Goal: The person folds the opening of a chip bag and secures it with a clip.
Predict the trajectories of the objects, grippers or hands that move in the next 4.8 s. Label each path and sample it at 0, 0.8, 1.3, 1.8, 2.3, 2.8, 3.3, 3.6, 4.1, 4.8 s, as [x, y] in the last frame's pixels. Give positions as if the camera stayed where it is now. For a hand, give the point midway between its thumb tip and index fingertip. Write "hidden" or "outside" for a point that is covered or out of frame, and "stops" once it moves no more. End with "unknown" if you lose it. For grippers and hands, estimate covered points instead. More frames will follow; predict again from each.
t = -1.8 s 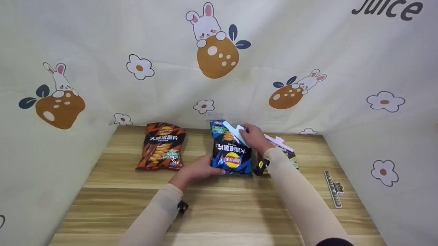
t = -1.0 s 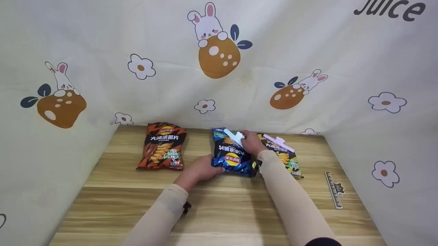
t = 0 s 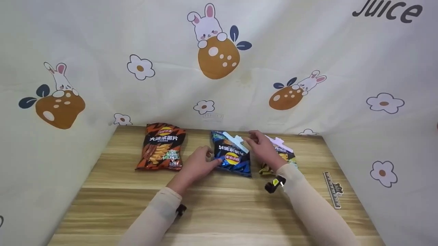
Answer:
left hand: [215, 158] [213, 168] [202, 163] [157, 133] [145, 133] [144, 136] [148, 139] [148, 137] [154, 137] [157, 134]
right hand: [244, 137] [251, 167] [250, 170] [250, 171] [248, 173] [248, 174] stops

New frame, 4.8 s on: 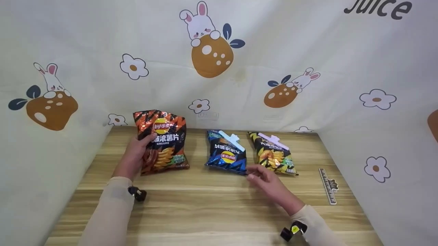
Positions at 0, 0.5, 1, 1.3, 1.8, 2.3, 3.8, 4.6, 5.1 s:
orange and black chip bag: [162, 142] [173, 134] [188, 135] [195, 137] [210, 142] [220, 148] [234, 171] stops
left hand: [152, 134] [162, 125] [177, 124] [184, 125] [200, 131] [210, 138] [223, 163] stops
right hand: [245, 175] [245, 173] [246, 173] [247, 173] [248, 172] [251, 173] [254, 173] [242, 168] [242, 169]

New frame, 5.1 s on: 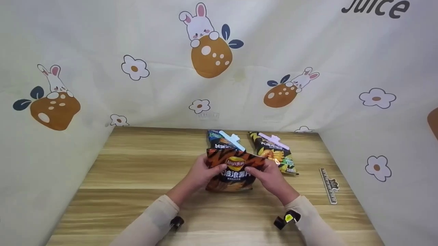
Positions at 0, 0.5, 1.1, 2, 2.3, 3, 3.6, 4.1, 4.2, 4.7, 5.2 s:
left hand: [224, 161] [226, 151] [232, 158] [232, 161] [232, 160] [236, 154] [234, 156] [238, 161] [238, 160] [235, 160] [232, 159]
right hand: [242, 168] [242, 167] [242, 167] [250, 163] [253, 163] [253, 163] [256, 167] [249, 173] [250, 172] stops

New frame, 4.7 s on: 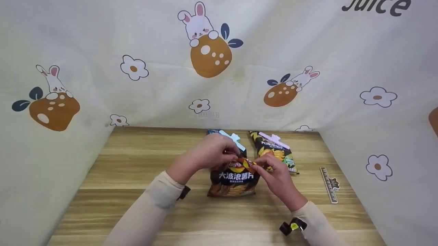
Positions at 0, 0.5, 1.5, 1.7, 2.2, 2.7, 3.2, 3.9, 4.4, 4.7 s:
right hand: [250, 169] [252, 169] [255, 168] [255, 169] [268, 163] [314, 163] [329, 172] [326, 184] stops

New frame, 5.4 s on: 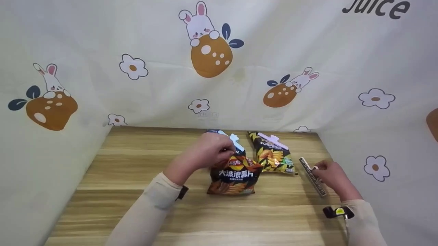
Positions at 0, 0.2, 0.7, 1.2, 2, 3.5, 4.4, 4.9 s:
black and white bag clip: [313, 176] [309, 172] [296, 165] [282, 161] [266, 164] [250, 161] stops
left hand: [231, 156] [231, 156] [231, 156] [231, 156] [232, 155] [231, 156] [218, 152] [214, 151]
right hand: [312, 173] [307, 169] [296, 162] [282, 161] [268, 166] [253, 162] stops

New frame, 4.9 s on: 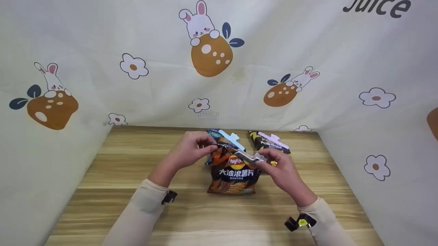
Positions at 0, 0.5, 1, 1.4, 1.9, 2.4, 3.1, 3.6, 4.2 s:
black and white bag clip: [249, 159] [246, 158] [242, 155] [242, 154] [242, 154] [242, 154] [243, 154] [244, 151] [245, 143]
left hand: [214, 151] [214, 151] [214, 150] [215, 151] [216, 151] [220, 174] [223, 185] [221, 189] [216, 178]
right hand: [253, 161] [249, 161] [246, 158] [244, 157] [244, 156] [244, 156] [246, 156] [247, 150] [246, 139]

